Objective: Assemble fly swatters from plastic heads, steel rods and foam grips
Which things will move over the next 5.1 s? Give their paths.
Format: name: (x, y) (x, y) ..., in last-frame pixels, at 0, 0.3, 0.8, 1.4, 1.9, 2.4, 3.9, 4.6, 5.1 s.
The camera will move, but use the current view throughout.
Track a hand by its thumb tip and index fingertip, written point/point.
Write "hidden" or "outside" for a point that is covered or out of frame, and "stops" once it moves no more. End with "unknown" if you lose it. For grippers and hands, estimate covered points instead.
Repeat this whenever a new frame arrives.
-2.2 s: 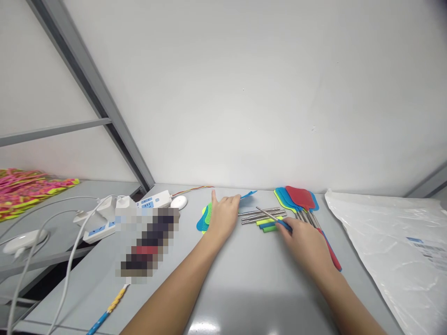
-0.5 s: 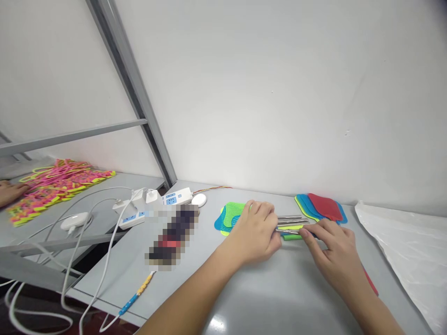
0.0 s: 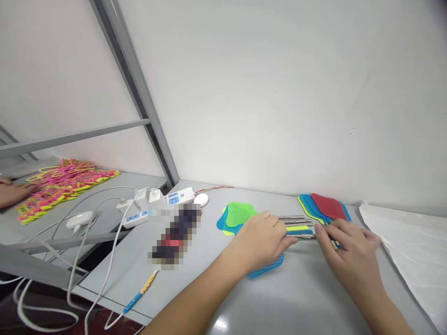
blue mesh swatter head: (264, 263) (256, 254) (245, 241) (268, 236) (263, 193) (241, 191) (251, 189) (243, 181) (248, 180)
telescopic steel rod with blue grip: (313, 238) (311, 241) (303, 244) (309, 235) (310, 219) (281, 232) (285, 234) (284, 231) (287, 230)
left hand: (297, 243)/(280, 239) (298, 249)/(279, 239) (303, 257)/(274, 245) (278, 214)/(275, 202) (246, 199)/(262, 198) (252, 200)/(264, 204) (271, 210)/(288, 217) (266, 201)/(275, 213) (275, 208)/(285, 214)
right hand: (318, 229)/(320, 238) (319, 229)/(321, 242) (310, 231)/(317, 246) (311, 223)/(316, 241) (314, 221)/(311, 227) (286, 240)/(283, 247) (286, 240)/(279, 241) (286, 238)/(289, 253) (291, 237)/(293, 251)

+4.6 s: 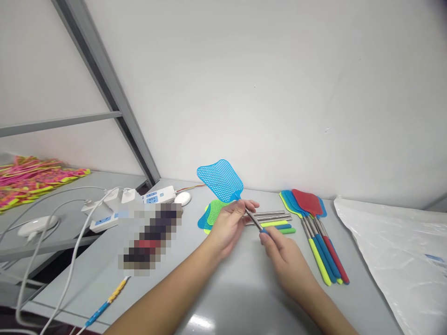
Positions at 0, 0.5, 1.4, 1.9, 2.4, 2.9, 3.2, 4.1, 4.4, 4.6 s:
blue mesh swatter head: (221, 180) (227, 178) (214, 170) (204, 163) (212, 176) (206, 169) (205, 169) (200, 165) (196, 173) (187, 158)
telescopic steel rod with blue grip: (260, 228) (264, 227) (261, 221) (258, 217) (261, 220) (260, 216) stops
left hand: (243, 199)/(252, 210) (253, 206)/(263, 212) (251, 205)/(259, 209) (245, 199)/(252, 203) (264, 217)/(271, 220) (258, 211)/(266, 215) (267, 218)/(275, 222) (260, 212)/(268, 214) (270, 221)/(276, 223) (261, 213)/(267, 217)
right hand: (262, 235)/(266, 249) (268, 233)/(270, 247) (268, 233)/(273, 246) (271, 234)/(277, 247) (272, 232)/(269, 238) (276, 233)/(278, 244) (274, 232)/(276, 244) (274, 232)/(270, 234) stops

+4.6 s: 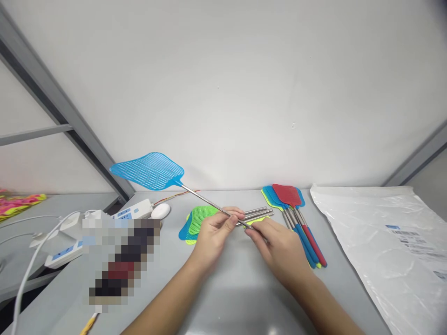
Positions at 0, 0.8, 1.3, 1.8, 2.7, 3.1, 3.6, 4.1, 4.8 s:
blue mesh swatter head: (149, 171) (110, 167) (115, 193) (103, 186) (69, 195) (53, 221) (36, 202) (24, 222) hidden
telescopic steel rod with blue grip: (236, 219) (223, 210) (225, 220) (225, 215) (222, 214) (211, 224) (208, 213) (202, 219) (172, 205)
left hand: (237, 216)/(244, 219) (225, 208)/(233, 211) (243, 221)/(250, 223) (228, 212)/(239, 215) (228, 212)/(237, 215) (245, 224)/(249, 222) (229, 212)/(233, 212) (243, 219)/(249, 216) (215, 204)/(221, 203)
right hand: (253, 231)/(250, 232) (258, 228)/(258, 229) (259, 232)/(258, 231) (264, 228)/(263, 228) (271, 223)/(268, 223) (265, 227)/(261, 226) (279, 218)/(275, 218) (275, 219)/(270, 220) (292, 210)/(291, 212)

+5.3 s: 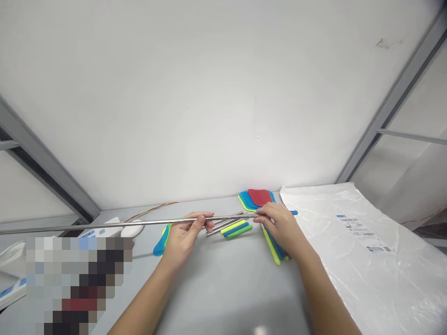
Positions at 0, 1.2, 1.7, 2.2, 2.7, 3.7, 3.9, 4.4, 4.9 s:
telescopic steel rod with blue grip: (143, 222) (190, 226) (192, 227) (181, 223) (186, 223) (185, 224) (195, 227) (204, 230) (185, 242)
left hand: (205, 218)/(213, 217) (210, 222)/(218, 221) (211, 226)/(220, 225) (207, 223)/(214, 222) (210, 226)/(218, 225) (205, 224)/(215, 225) (207, 224)/(218, 228) (257, 236)/(260, 237) (268, 241)/(268, 238)
right hand: (256, 216)/(256, 218) (253, 240)/(254, 233) (294, 230)/(281, 229) (301, 231)/(292, 233) (301, 234)/(292, 235) (300, 234)/(294, 236) (310, 234)/(303, 234) (333, 237)/(321, 240) (306, 239)/(294, 240)

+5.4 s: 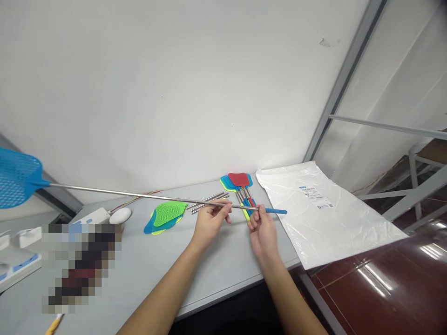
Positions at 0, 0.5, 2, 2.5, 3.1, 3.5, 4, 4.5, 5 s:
blue mesh swatter head: (14, 180) outside (76, 187) (92, 199) (105, 202) (88, 204) (86, 225) (94, 228) (122, 199)
telescopic steel rod with blue grip: (169, 198) (162, 224) (213, 201) (219, 206) (217, 207) (215, 205) (216, 212) (211, 215) (222, 205)
left hand: (232, 207)/(233, 205) (239, 214)/(241, 211) (214, 198)/(221, 200) (223, 203)/(226, 204) (225, 204)/(230, 204) (212, 201)/(221, 203) (232, 209)/(236, 210) (235, 212)/(238, 211) (209, 200)/(224, 201)
right hand: (262, 204)/(257, 208) (250, 208)/(246, 212) (281, 204)/(275, 206) (273, 204)/(267, 208) (256, 203)/(250, 205) (266, 198)/(260, 202) (268, 202)/(260, 207) (248, 206)/(243, 212) (257, 202)/(251, 206)

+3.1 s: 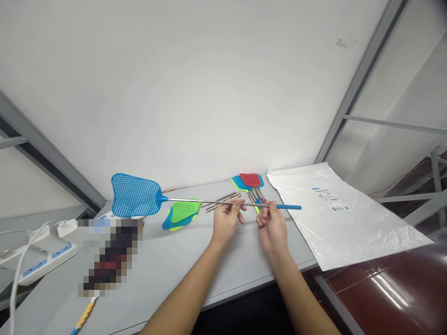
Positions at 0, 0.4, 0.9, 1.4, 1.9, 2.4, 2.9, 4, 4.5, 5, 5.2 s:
blue mesh swatter head: (136, 195) (123, 197) (122, 216) (128, 219) (150, 194) (169, 205) (180, 209) (200, 190) (181, 187) (206, 188) (210, 189)
telescopic steel rod with blue grip: (235, 204) (233, 202) (234, 209) (229, 212) (240, 203) (245, 208) (250, 209) (261, 212) (237, 217) (239, 222) (241, 221)
left hand: (243, 202)/(247, 202) (232, 198)/(238, 200) (251, 206)/(253, 208) (253, 209)/(255, 209) (228, 197)/(241, 199) (248, 205)/(255, 204) (212, 195)/(226, 187) (186, 195)/(192, 189) (178, 191)/(184, 192) (206, 190)/(210, 193) (215, 193)/(218, 195)
right hand: (273, 201)/(266, 204) (282, 197)/(276, 201) (285, 200)/(277, 205) (266, 204)/(260, 209) (274, 200)/(268, 204) (263, 205)/(259, 212) (265, 204)/(259, 208) (285, 209)/(270, 211) (259, 228)/(257, 230) (249, 235)/(252, 245) (250, 232)/(254, 243)

